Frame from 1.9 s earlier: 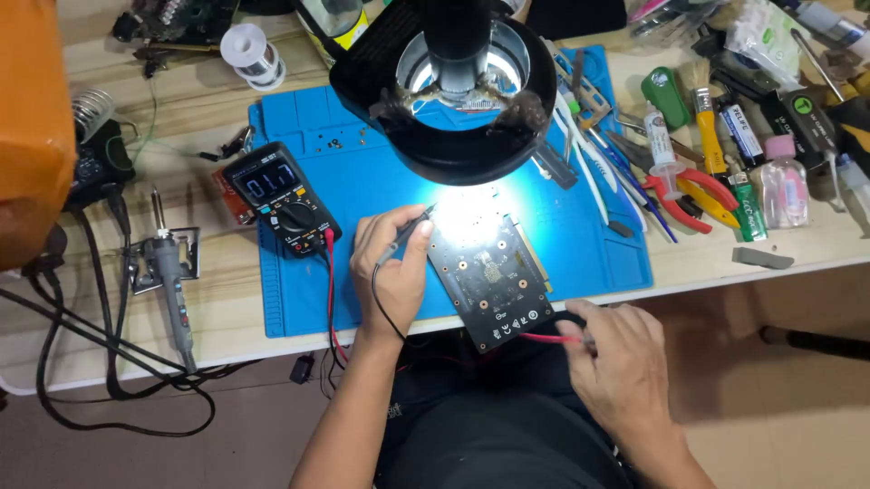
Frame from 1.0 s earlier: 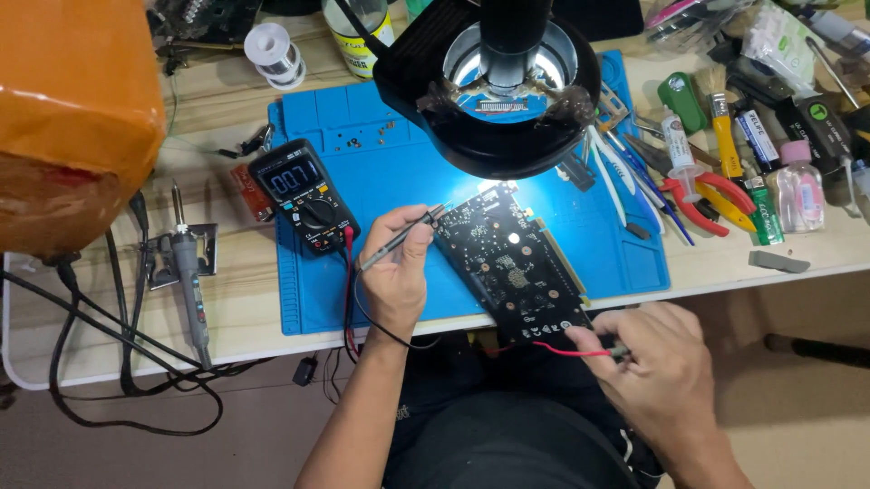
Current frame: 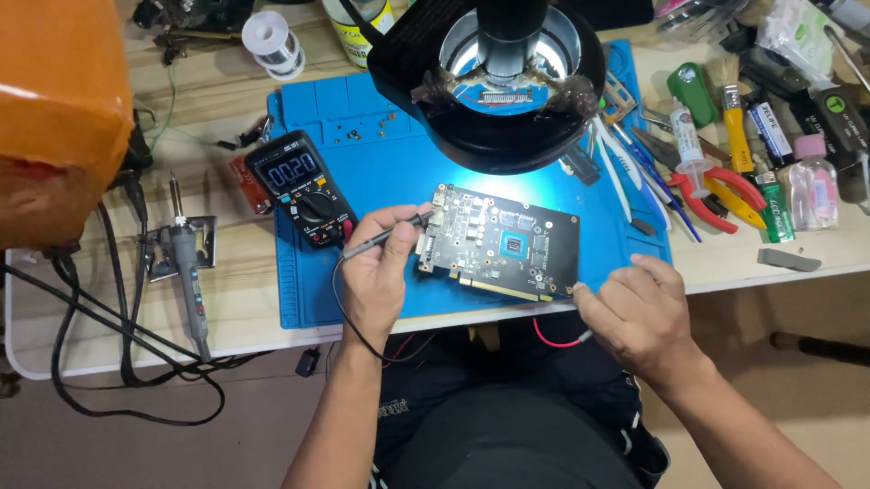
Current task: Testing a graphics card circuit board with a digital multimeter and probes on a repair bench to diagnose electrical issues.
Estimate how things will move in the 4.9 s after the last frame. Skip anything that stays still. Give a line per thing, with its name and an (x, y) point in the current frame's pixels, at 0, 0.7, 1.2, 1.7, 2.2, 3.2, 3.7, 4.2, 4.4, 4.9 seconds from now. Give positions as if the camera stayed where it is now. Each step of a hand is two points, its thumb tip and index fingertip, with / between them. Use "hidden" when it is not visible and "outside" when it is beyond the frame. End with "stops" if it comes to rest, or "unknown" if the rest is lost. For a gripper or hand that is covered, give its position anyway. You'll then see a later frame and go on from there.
black multimeter probe: (382, 238) (388, 257) (374, 262) (378, 263) (382, 265) (383, 266) (378, 223) (374, 243) (380, 232) (381, 228)
red multimeter probe: (590, 334) (616, 335) (563, 312) (572, 288) (555, 299) (565, 273) (592, 261) stops
left hand: (407, 222)/(415, 210) (411, 247)/(415, 228) (404, 255)/(390, 238) (408, 254)/(394, 247) (410, 252)/(402, 252) (411, 255)/(405, 254) (405, 218)/(394, 206) (399, 234)/(400, 240) (402, 225)/(402, 230) (408, 216)/(410, 221)
right hand: (580, 292)/(583, 295) (595, 306)/(595, 295) (573, 340)/(541, 295) (553, 280)/(543, 269) (522, 286)/(516, 281) (544, 281)/(533, 264) (536, 305)/(565, 244) (544, 299)/(572, 245) (547, 292)/(572, 245) (547, 287)/(566, 246)

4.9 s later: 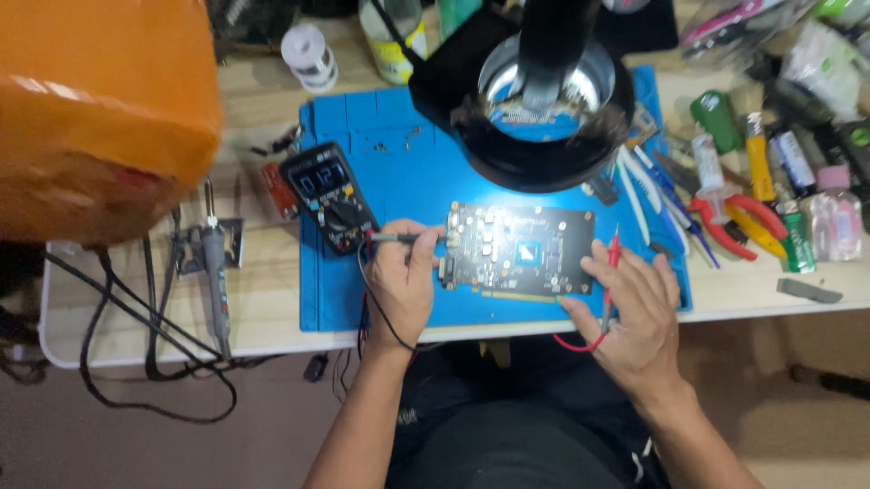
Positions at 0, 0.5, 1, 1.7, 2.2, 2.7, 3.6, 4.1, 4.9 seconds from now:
graphics card circuit board: (518, 251) (518, 247) (517, 243) (510, 234) stops
red multimeter probe: (612, 274) (606, 271) (601, 263) (598, 251) (588, 260) (539, 287) (532, 288) stops
right hand: (563, 303)/(584, 264) (564, 298)/(581, 259) (564, 289)/(576, 253) (563, 273)/(571, 242) (568, 282)/(564, 243) (513, 281)/(510, 274) (510, 281)/(503, 276) (508, 284)/(502, 279) (504, 284)/(499, 281)

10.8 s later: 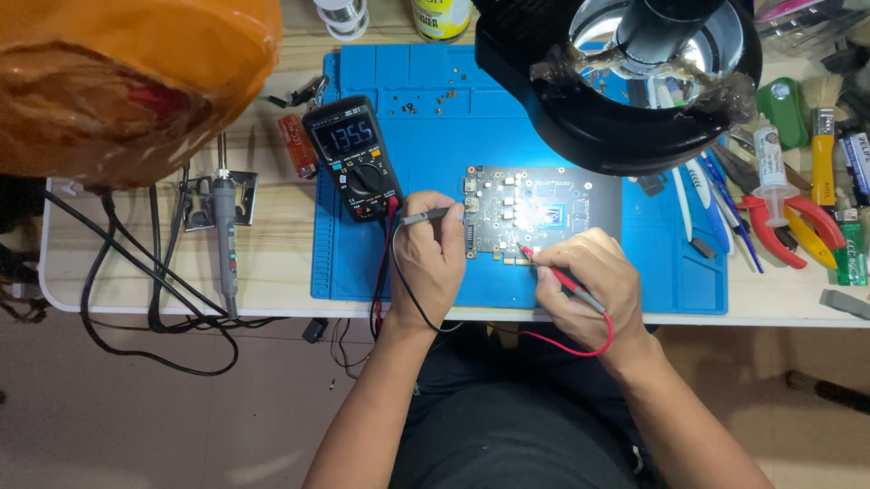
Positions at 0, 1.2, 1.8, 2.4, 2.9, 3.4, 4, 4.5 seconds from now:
black multimeter probe: (431, 215) (430, 216) (431, 228) (428, 242) (347, 207) (355, 221) stops
left hand: (456, 204)/(449, 207) (456, 206)/(447, 207) (458, 216)/(450, 213) (457, 224)/(452, 221) (361, 193)/(351, 185) (368, 181)/(355, 181) (369, 184)/(357, 180) (363, 181)/(356, 195)
right hand: (541, 263)/(531, 265) (544, 266)/(535, 264) (553, 270)/(542, 242) (534, 267)/(526, 248) stops

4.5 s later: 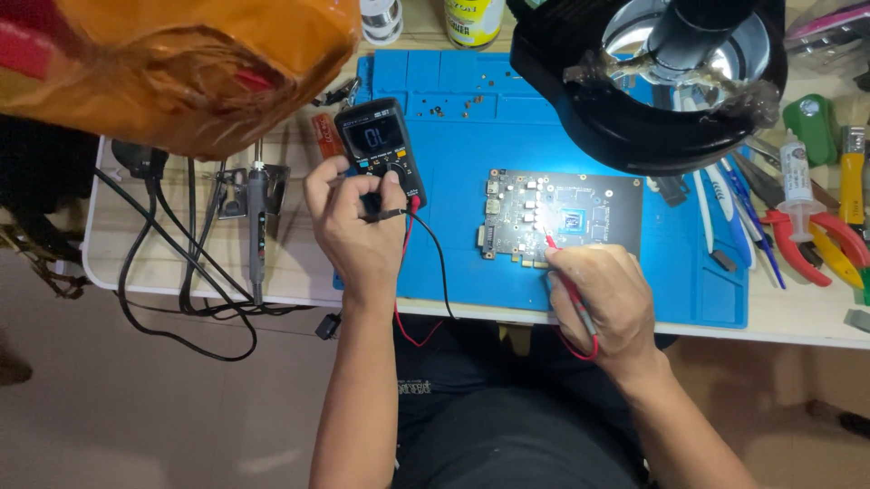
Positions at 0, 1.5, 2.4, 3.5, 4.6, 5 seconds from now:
black multimeter probe: (382, 215) (427, 299) (455, 209) (462, 213) stops
red multimeter probe: (571, 287) (580, 284) (591, 275) (585, 279) stops
left hand: (391, 179)/(383, 192) (457, 244)/(456, 244) (482, 205)/(483, 196) stops
right hand: (551, 269)/(542, 254) (561, 273)/(559, 252) (557, 262)/(558, 254) (555, 264)/(553, 260) stops

